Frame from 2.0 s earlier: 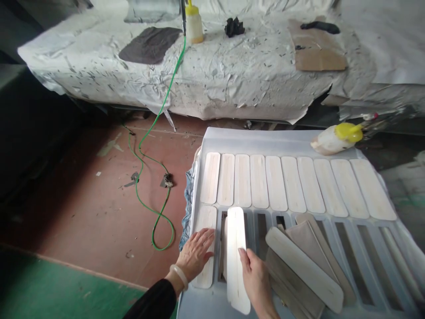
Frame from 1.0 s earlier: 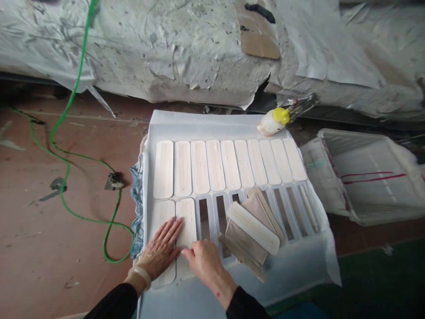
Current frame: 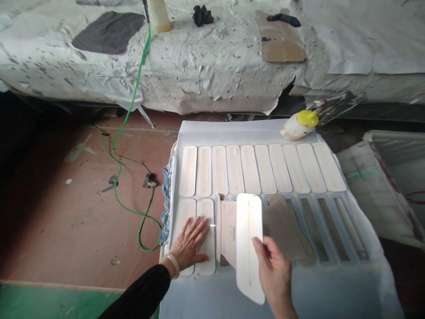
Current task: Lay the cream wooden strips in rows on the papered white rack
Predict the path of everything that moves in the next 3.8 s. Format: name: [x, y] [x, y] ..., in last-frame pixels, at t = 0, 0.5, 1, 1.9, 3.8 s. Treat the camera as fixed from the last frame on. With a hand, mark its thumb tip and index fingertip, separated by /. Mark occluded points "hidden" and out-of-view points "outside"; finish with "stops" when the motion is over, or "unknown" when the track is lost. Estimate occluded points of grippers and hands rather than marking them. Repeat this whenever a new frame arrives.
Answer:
cream strip with beige fabric pouch: [250, 247] [237, 240] [227, 236] stops
cream strip with beige fabric pouch: [287, 229] [287, 229] [287, 229] [287, 229] [321, 217]
left hand: [207, 259]/[210, 228] [208, 247]/[210, 226] [212, 242]/[211, 223] [228, 244]/[227, 222] [232, 249]/[228, 224]
right hand: [255, 241]/[255, 248] [239, 228]/[239, 238] [229, 225]/[232, 236] [278, 226]/[275, 220] [378, 248]/[369, 241]

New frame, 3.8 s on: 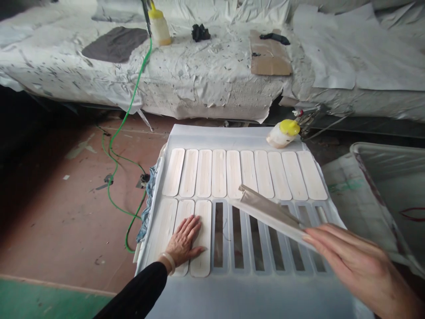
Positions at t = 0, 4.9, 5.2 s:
cream strip with beige fabric pouch: [276, 217] [220, 229] [220, 229]
left hand: [203, 249]/[201, 223] [238, 270]/[234, 261] [225, 248]/[224, 246]

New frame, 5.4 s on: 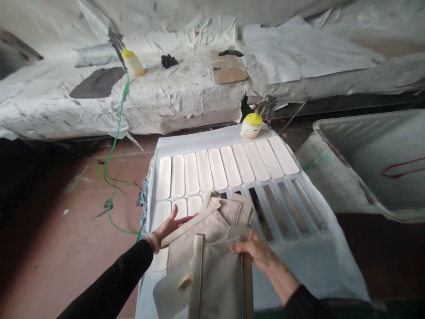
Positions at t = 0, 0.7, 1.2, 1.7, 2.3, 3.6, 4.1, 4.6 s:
cream strip with beige fabric pouch: [220, 276] [204, 255] [206, 265] [208, 267] [191, 264] [231, 215] [230, 217] [228, 219]
cream strip with beige fabric pouch: [174, 288] [177, 197] stops
cream strip with beige fabric pouch: [196, 232] [182, 227] [188, 229] [189, 230] [175, 224] [169, 222] stops
cream strip with beige fabric pouch: [232, 211] [180, 197] stops
left hand: [177, 208]/[196, 221] [172, 228]/[173, 225] [179, 255]/[180, 234] [181, 254]/[186, 242] [166, 254]/[169, 250] [221, 216]/[218, 203] [220, 217]/[219, 203] [220, 220]/[219, 205]
right hand: [235, 251]/[238, 248] [230, 249]/[217, 233] [222, 250]/[209, 246] [232, 267]/[206, 254] [208, 258]/[198, 253] [228, 204]/[233, 212] unknown

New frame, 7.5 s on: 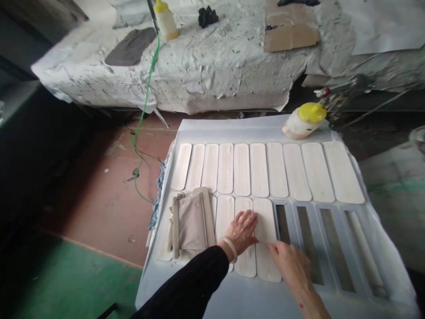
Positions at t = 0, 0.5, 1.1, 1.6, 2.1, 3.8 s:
cream strip with beige fabric pouch: [193, 223] [193, 223] [193, 227] [212, 288] [345, 276] [288, 240]
left hand: [257, 242]/[257, 220] [256, 241]/[258, 218] [193, 208]/[189, 194] outside [283, 256]/[286, 230] [288, 246]/[291, 226]
right hand: [269, 246]/[274, 256] [202, 237]/[201, 221] [202, 222]/[206, 217] unknown

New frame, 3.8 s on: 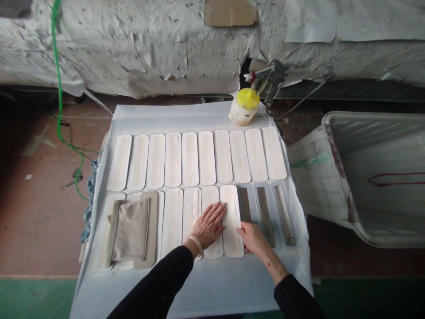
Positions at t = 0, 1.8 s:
cream strip with beige fabric pouch: [231, 221] [229, 233]
cream strip with beige fabric pouch: [129, 230] [266, 263]
right hand: [240, 229]/[240, 236] [276, 304]/[268, 292]

